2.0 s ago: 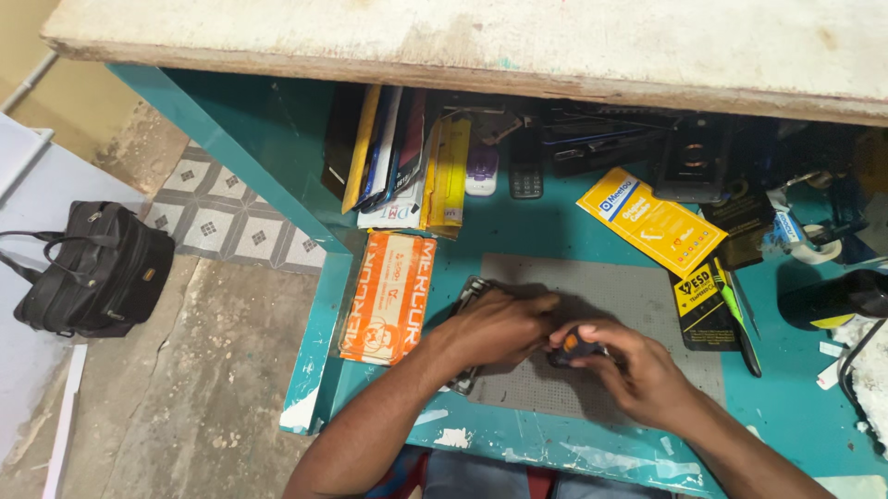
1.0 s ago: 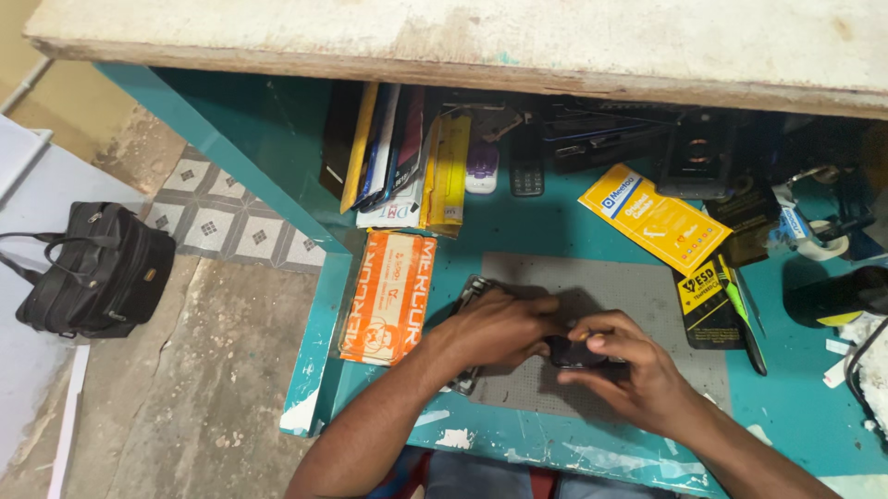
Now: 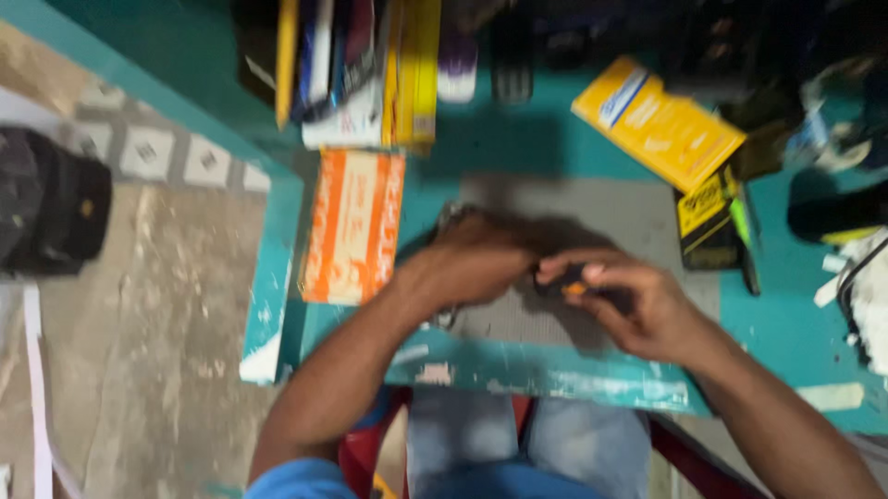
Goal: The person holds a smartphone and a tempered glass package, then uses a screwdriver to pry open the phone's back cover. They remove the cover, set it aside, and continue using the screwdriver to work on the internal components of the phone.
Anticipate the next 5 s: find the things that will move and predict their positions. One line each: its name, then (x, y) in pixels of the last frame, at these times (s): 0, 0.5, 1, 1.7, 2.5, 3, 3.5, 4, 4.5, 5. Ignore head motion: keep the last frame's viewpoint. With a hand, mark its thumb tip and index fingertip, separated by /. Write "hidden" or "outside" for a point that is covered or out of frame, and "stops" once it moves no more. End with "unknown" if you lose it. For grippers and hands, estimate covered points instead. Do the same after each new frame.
black and orange screwdriver: (572, 286) (587, 270) (584, 262) (588, 270) (617, 256) (610, 248) (601, 259) (597, 261) (579, 260) (566, 266)
black smartphone: (580, 277) (575, 289) stops
left hand: (512, 267)/(547, 256) (527, 290)/(530, 278) (530, 293)/(534, 282) (532, 300)/(536, 285) (535, 288)/(529, 273) (532, 290)/(534, 263) (535, 305)/(535, 266) (534, 302)/(542, 263) (536, 299)/(542, 265) (542, 314)/(535, 274)
right hand: (580, 304)/(589, 269) (568, 305)/(603, 253) (560, 300)/(608, 243) (551, 305)/(613, 249) (588, 288)/(648, 239) (579, 278)/(641, 234) (572, 283)/(629, 245) (567, 283)/(623, 247) (556, 277)/(586, 249) (573, 286)/(571, 256)

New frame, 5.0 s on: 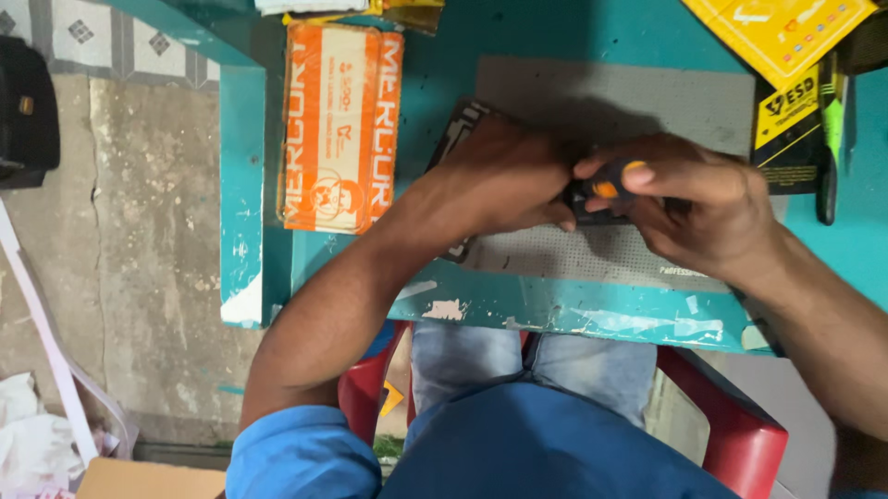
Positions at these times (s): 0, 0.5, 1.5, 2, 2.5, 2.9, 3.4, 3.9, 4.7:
black and orange screwdriver: (610, 180) (623, 179) (633, 165) (640, 153) (643, 161) (639, 161) (651, 158) (628, 175) (619, 176)
left hand: (568, 233)/(562, 182) (567, 231)/(569, 174) (566, 227)/(568, 182) (556, 240)/(584, 165) (559, 238)/(572, 170) (557, 237)/(567, 173) (560, 233)/(582, 170) (562, 232)/(569, 172) (568, 228)/(571, 173)
right hand: (613, 204)/(624, 170) (603, 197)/(663, 154) (605, 206)/(678, 143) (602, 190)/(678, 134) (610, 204)/(676, 142) (609, 209)/(678, 145) (596, 203)/(686, 132) (601, 204)/(659, 160) (596, 210)/(656, 151)

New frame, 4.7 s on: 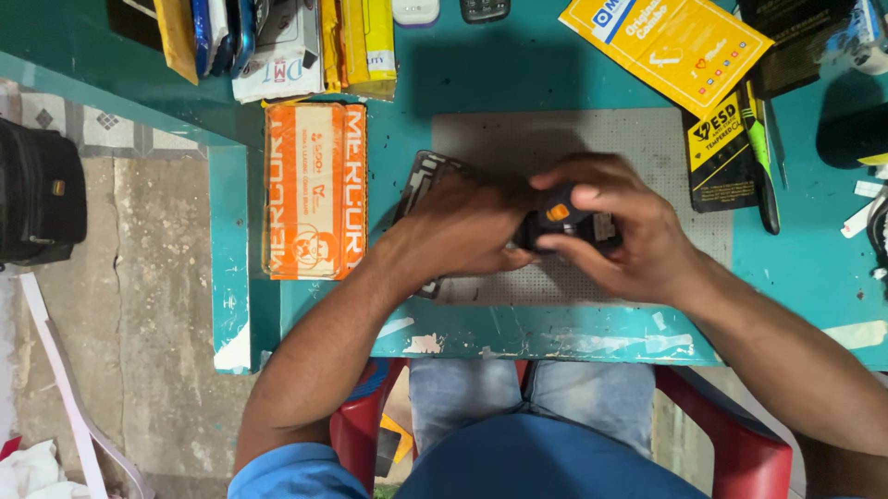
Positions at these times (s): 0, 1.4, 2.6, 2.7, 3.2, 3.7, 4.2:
black and orange screwdriver: (559, 211) (567, 212) (645, 154) stops
black smartphone: (572, 233) (564, 233) (574, 229) (577, 230) (583, 208) (592, 190) (593, 193)
left hand: (534, 260)/(531, 210) (531, 258)/(512, 227) (517, 234)/(539, 191) (519, 235)/(538, 194) (492, 185)/(521, 161) (511, 226)/(520, 223) (521, 230)/(522, 232)
right hand: (553, 241)/(580, 187) (554, 235)/(575, 198) (621, 255)/(629, 205) (606, 263)/(616, 219) (613, 230)/(608, 198) (615, 212)/(623, 180) (621, 220)/(626, 184)

